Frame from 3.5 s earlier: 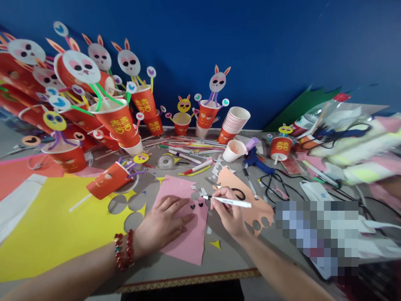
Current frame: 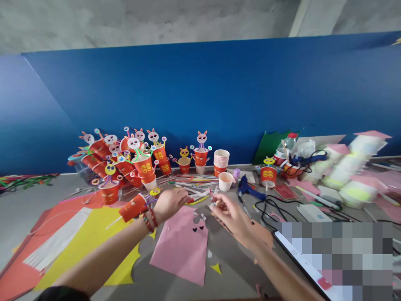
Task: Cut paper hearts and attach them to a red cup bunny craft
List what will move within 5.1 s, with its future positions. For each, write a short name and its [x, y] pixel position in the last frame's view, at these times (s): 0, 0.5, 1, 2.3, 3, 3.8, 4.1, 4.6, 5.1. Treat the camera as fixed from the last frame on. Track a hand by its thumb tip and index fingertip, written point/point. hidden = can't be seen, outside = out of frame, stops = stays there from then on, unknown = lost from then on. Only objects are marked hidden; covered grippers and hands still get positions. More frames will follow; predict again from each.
large pink paper sheet: [182, 245] [182, 245] [182, 245] [185, 242] [187, 206] [175, 198] [176, 200] stops
black-handled scissors: [227, 220] [225, 220] [227, 221] [228, 218] [228, 218] [227, 220] [226, 219] [229, 217] [222, 236]
left hand: [190, 196]/[187, 201] [206, 207]/[209, 196] [200, 201]/[205, 192] [177, 259]/[175, 225] [171, 217]/[181, 212] [175, 214]/[174, 213] [177, 217]/[177, 217] [173, 215]/[171, 225] [174, 216]/[171, 227]
right hand: [212, 206]/[211, 199] [240, 185]/[237, 195] [230, 208]/[231, 215] [206, 238]/[210, 244] [213, 217]/[214, 216] [236, 223]/[234, 222] [236, 224]/[233, 223] [229, 222]/[227, 221] [220, 243]/[227, 244]

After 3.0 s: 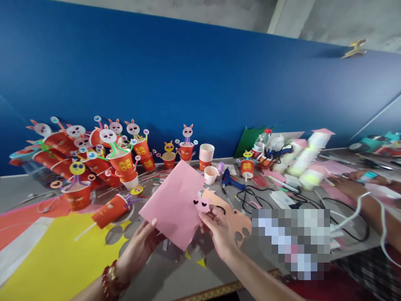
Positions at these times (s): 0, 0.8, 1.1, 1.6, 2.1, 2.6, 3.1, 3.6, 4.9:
large pink paper sheet: [175, 204] [160, 196] [160, 198] [156, 198] [157, 199] [162, 204] [162, 205] [162, 207] [164, 211]
black-handled scissors: [218, 210] [212, 212] [212, 212] [216, 210] [210, 229] [208, 232] [209, 232] [207, 232] [211, 224]
left hand: [157, 218]/[167, 210] [162, 214]/[159, 213] [163, 217]/[163, 216] [159, 215]/[157, 226] [160, 216]/[157, 228] [161, 221]/[161, 225] stops
right hand: [201, 212]/[202, 211] [221, 215]/[219, 213] [221, 215]/[219, 214] [217, 216]/[214, 214] [208, 238]/[214, 236] [208, 242]/[214, 237] [209, 242]/[216, 236] [204, 240]/[213, 237] [214, 233]/[221, 230]

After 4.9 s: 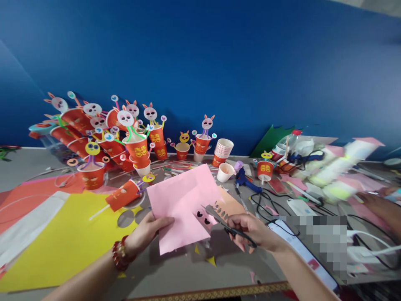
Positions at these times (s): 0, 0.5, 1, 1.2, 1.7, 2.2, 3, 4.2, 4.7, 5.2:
large pink paper sheet: [184, 208] [185, 211] [185, 211] [185, 212] [188, 209] [192, 207] [188, 206] [181, 194] [178, 181] [183, 179]
black-handled scissors: [226, 226] [224, 226] [224, 226] [224, 227] [225, 229] [228, 239] [219, 236] [218, 225] [222, 236] [232, 238]
left hand: [174, 218]/[175, 218] [177, 219]/[178, 218] [176, 219]/[177, 221] [177, 220]/[175, 227] [174, 214]/[173, 220] [172, 209]/[171, 210] [172, 204]/[169, 207] [166, 196]/[166, 197] [166, 189]/[163, 189] [175, 200]/[172, 194]
right hand: [233, 239]/[237, 234] [229, 238]/[234, 233] [225, 237]/[234, 232] [225, 234]/[234, 234] [226, 241]/[232, 237] [226, 248]/[231, 244] [215, 242]/[224, 237] [221, 234]/[227, 232] [223, 246]/[230, 243] [229, 245]/[236, 246]

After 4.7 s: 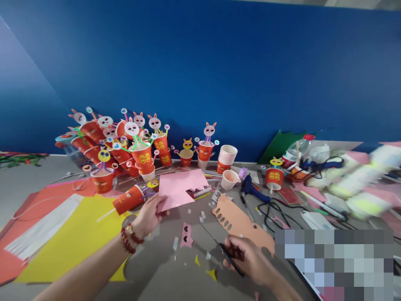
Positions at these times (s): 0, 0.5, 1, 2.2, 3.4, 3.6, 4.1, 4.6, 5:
black-handled scissors: [223, 247] [234, 251] [232, 253] [232, 238] [212, 213] [212, 213] [210, 217] [216, 214] [204, 219]
small pink paper piece with two black hearts: [187, 235] [187, 235] [187, 235] [190, 223] [194, 222] [194, 223] [197, 230] [194, 211] [194, 202]
left hand: [168, 196]/[165, 195] [175, 206]/[173, 200] [181, 226]/[188, 223] [184, 220]/[187, 221] [196, 224]/[196, 229] [197, 225]/[196, 231] [194, 226]/[194, 231] [191, 205]/[188, 214] [192, 198]/[189, 208]
right hand: [224, 259]/[232, 256] [231, 259]/[239, 261] [230, 261]/[239, 264] [227, 244]/[234, 247] [201, 219]/[208, 216] [202, 219]/[208, 217] [201, 225]/[208, 221] [213, 215]/[214, 221] [206, 226]/[203, 233]

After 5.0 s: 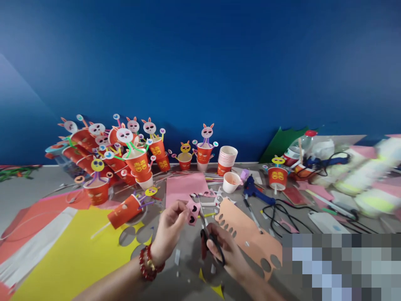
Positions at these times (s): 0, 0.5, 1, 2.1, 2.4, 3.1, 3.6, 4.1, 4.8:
right hand: [208, 240]/[206, 245] [204, 237]/[205, 245] [204, 236]/[207, 244] [204, 237]/[210, 243] [206, 238]/[211, 242] [207, 240]/[211, 241] [207, 241]/[213, 242] stops

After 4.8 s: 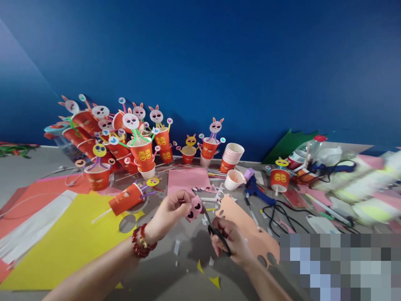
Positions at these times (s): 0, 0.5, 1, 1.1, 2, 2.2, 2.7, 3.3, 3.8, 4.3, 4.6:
small pink paper piece with two black hearts: [194, 209] [193, 209] [193, 208] [193, 208] [192, 207] [192, 207] [192, 206] [191, 206] [191, 205] [191, 205] [195, 196]
left hand: [195, 202]/[189, 208] [194, 203]/[189, 207] [193, 202]/[188, 207] [193, 203]/[188, 207] [191, 202]/[188, 208] [190, 202]/[188, 208] [189, 203]/[188, 209] [188, 204]/[189, 208] [187, 203]/[190, 208] [187, 203]/[190, 209] [186, 191]/[188, 184]
right hand: [213, 237]/[216, 236] [213, 239]/[219, 236] [210, 238]/[219, 236] [210, 238]/[219, 236] [209, 240]/[221, 237] [209, 240]/[221, 237] [209, 240]/[221, 237] [209, 241]/[223, 238] [209, 243]/[224, 238] [207, 244]/[225, 238] [210, 233]/[225, 233]

